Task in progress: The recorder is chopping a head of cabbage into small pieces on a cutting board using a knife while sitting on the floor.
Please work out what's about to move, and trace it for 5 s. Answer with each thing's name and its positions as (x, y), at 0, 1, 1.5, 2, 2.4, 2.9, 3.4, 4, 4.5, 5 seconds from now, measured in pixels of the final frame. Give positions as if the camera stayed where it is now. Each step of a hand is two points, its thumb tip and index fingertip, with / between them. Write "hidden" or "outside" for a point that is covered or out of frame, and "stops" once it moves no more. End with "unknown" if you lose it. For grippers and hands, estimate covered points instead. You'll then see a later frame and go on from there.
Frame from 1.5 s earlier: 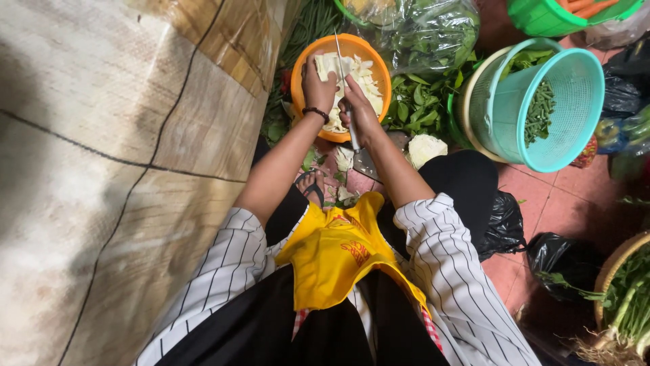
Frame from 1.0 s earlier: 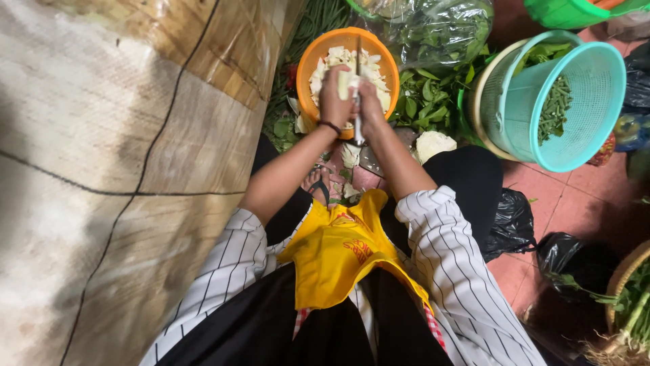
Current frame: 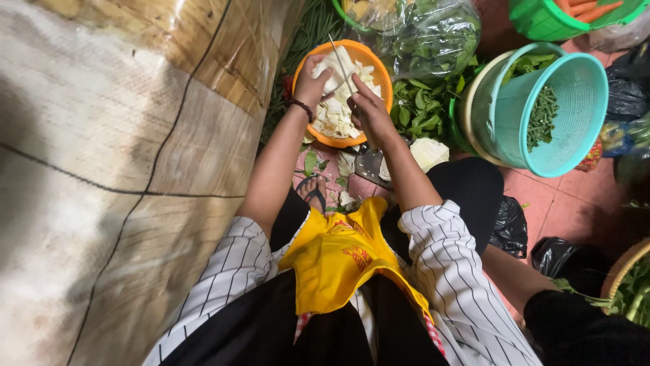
kitchen knife with white handle: (345, 79) (359, 112) (379, 169) (378, 173) (369, 183) (359, 185) (359, 185) (357, 188) (352, 192) (353, 184)
chunk of cabbage leaves: (329, 71) (345, 110) hidden hidden hidden hidden hidden hidden hidden hidden
narrow cabbage slice: hidden hidden (363, 172) (362, 167) (360, 171) (355, 177) (348, 175) stops
left hand: (332, 70)/(326, 59) (346, 108)/(338, 100) (365, 166)/(355, 145) (358, 166)/(351, 158) (355, 169)/(349, 162) (352, 174)/(343, 168) (346, 175)/(340, 167) (350, 181)/(339, 171) stops
right hand: (354, 96)/(353, 75) (364, 132)/(366, 119) (382, 190)/(390, 183) (375, 192)/(385, 189) (367, 192)/(373, 192) (360, 203)/(364, 194) (358, 199)/(365, 194) (358, 206)/(361, 205) stops

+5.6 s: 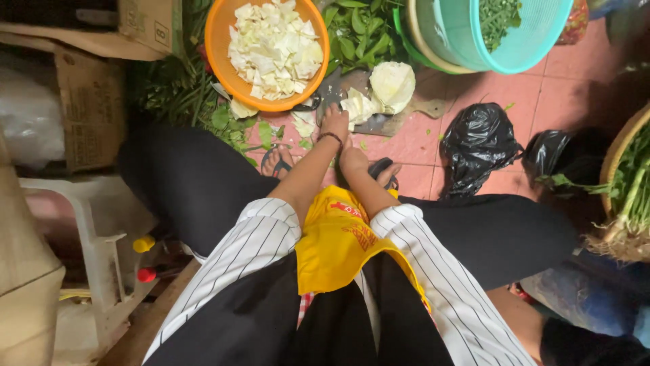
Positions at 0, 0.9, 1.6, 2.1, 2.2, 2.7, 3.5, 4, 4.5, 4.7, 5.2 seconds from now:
kitchen knife with white handle: (332, 133) (326, 151) (358, 123) (341, 127) (340, 128) (335, 127) (382, 131) (374, 132) (372, 130) (375, 110) (384, 104)
thick cabbage wedge: (359, 106) (359, 106) (359, 106) (359, 106) (359, 106) (359, 106) (359, 106) (356, 110) (351, 117) (350, 117) (363, 121)
left hand: (345, 123)/(344, 114) (354, 83)/(360, 75) (340, 118)/(338, 108) (333, 116)/(326, 107) (333, 117)/(326, 108) (328, 121)/(321, 112) (345, 115)/(339, 98) (351, 102)/(336, 84) (352, 120)/(340, 105) (350, 120)/(344, 105) (363, 115)/(362, 103)
right hand: (346, 149)/(350, 135) (336, 163)/(341, 156) (357, 145)/(367, 142) (348, 146)/(351, 139) (347, 148)/(350, 139) (342, 148)/(345, 142) (387, 158)/(391, 147) (374, 148)/(381, 145) (368, 138)/(377, 138) (370, 129)/(381, 121) (371, 105)/(371, 101)

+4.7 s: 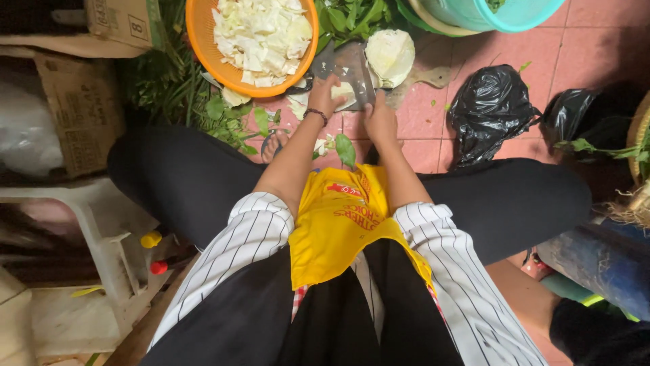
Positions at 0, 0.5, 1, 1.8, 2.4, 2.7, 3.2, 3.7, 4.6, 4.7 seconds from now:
kitchen knife with white handle: (369, 86) (376, 80) (384, 75) (388, 72) (378, 69) (354, 88) (351, 104) (346, 107) stops
thick cabbage wedge: (342, 97) (354, 99) (356, 91) (327, 96) (349, 82) (332, 79) (338, 89) (337, 91) (336, 94) (334, 97)
left hand: (345, 100)/(336, 85) (356, 93)/(353, 80) (355, 83)/(356, 67) (324, 83)/(325, 74) (357, 77)/(344, 71) (337, 86)/(324, 66) (345, 100)/(331, 79) (340, 101)/(329, 82) (336, 106)/(329, 83) (336, 109)/(330, 82)
right hand: (365, 107)/(376, 98) (362, 82)/(363, 77) (371, 74)/(374, 67) (372, 81)/(376, 76) (356, 78)/(362, 75) (355, 101)/(362, 98) (353, 118)/(358, 112) (351, 123)/(353, 116) (345, 117)/(351, 113) (345, 114)/(348, 111)

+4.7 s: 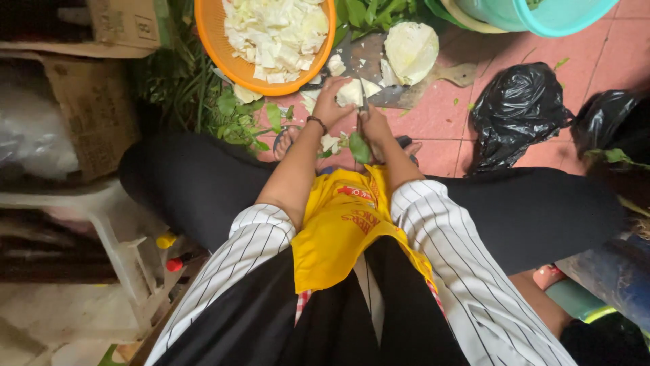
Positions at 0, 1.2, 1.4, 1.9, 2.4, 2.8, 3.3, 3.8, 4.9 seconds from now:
kitchen knife with white handle: (364, 100) (377, 93) (374, 81) (313, 52) outside (366, 67) (358, 65) (256, 11) (267, 33)
thick cabbage wedge: (353, 93) (316, 96) (309, 86) (263, 57) (217, 24) (206, 18) (202, 21) (224, 44) (239, 60)
left hand: (354, 105)/(350, 77) (320, 125)/(318, 76) (319, 109)/(310, 63) (280, 70)/(258, 30) (224, 32)/(211, 13) (202, 26)/(183, 9) (206, 29)/(186, 26) (242, 56)/(201, 16) (254, 79)/(224, 37)
right hand: (363, 110)/(366, 107) (336, 115)/(343, 102) (339, 97)/(339, 90) (290, 64)/(287, 50) outside (354, 91)/(370, 80) (341, 91)/(355, 77) (242, 36)/(245, 20) (254, 50)/(255, 35)

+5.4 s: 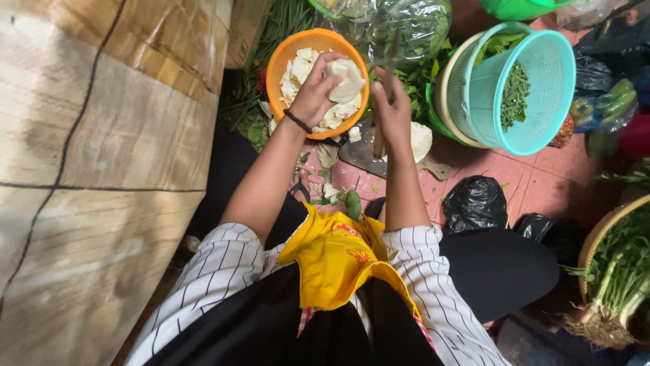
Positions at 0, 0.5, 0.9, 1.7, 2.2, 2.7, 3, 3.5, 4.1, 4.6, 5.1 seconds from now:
kitchen knife with white handle: (387, 85) (420, 102) (431, 127) (425, 133) (413, 136) (416, 133) (412, 135) (398, 121) hidden hidden (347, 77)
thick cabbage wedge: (344, 80) (411, 112) (426, 134) (451, 138) (431, 136) (427, 136) (417, 129) (387, 146) stops
small clump of cabbage leaves: hidden hidden hidden hidden hidden hidden (370, 107) (365, 88) (352, 88) (350, 79) (337, 87)
left hand: (341, 79)/(342, 59) (379, 112)/(383, 86) (391, 123)/(386, 115) (395, 131)/(408, 119) (389, 151)/(389, 126) (377, 135)/(391, 127) (367, 98)/(376, 100) (359, 79)/(364, 86) (330, 62)/(325, 59) (334, 70)/(334, 70) (338, 80)/(331, 84)
right hand: (372, 88)/(375, 73) (400, 110)/(406, 96) (411, 128)/(416, 117) (409, 143)/(407, 133) (397, 144)/(399, 136) (400, 143)/(400, 135) (399, 137)/(399, 133) (396, 131)/(386, 143) (347, 113)/(346, 92) (347, 94)/(354, 77) (351, 82)/(345, 78)

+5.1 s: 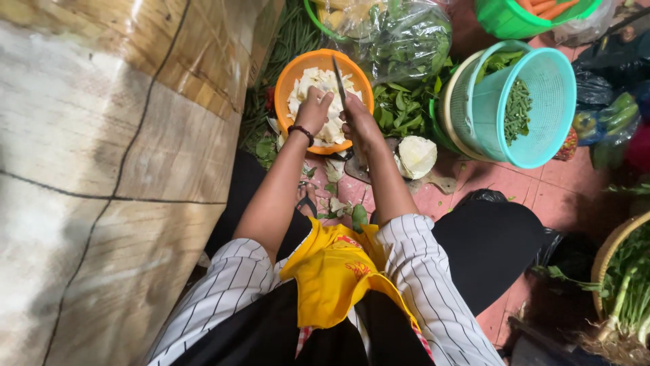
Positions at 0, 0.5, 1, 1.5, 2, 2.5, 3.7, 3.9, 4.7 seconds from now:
kitchen knife with white handle: (342, 94) (361, 90) (358, 94) (357, 90) (359, 95) (357, 92) (368, 87) (397, 126) (382, 129)
thick cabbage wedge: (381, 161) (381, 161) (381, 161) (381, 161) (381, 161) (381, 161) (381, 161) (381, 161) (369, 134)
left hand: (333, 95)/(327, 100) (334, 89)/(340, 84) (323, 86)/(331, 81) (336, 99)/(337, 87) (340, 102)/(342, 89) (320, 94)/(327, 84) (308, 98)/(301, 86) (319, 103)/(313, 93) (353, 139)/(343, 119)
right hand: (346, 98)/(340, 94) (348, 92)/(344, 96) (343, 94)/(342, 90) (337, 96)/(343, 97) (348, 100)/(343, 105) (343, 103)/(339, 103) (371, 98)/(360, 106) (386, 135)/(386, 139) (364, 135)/(369, 127)

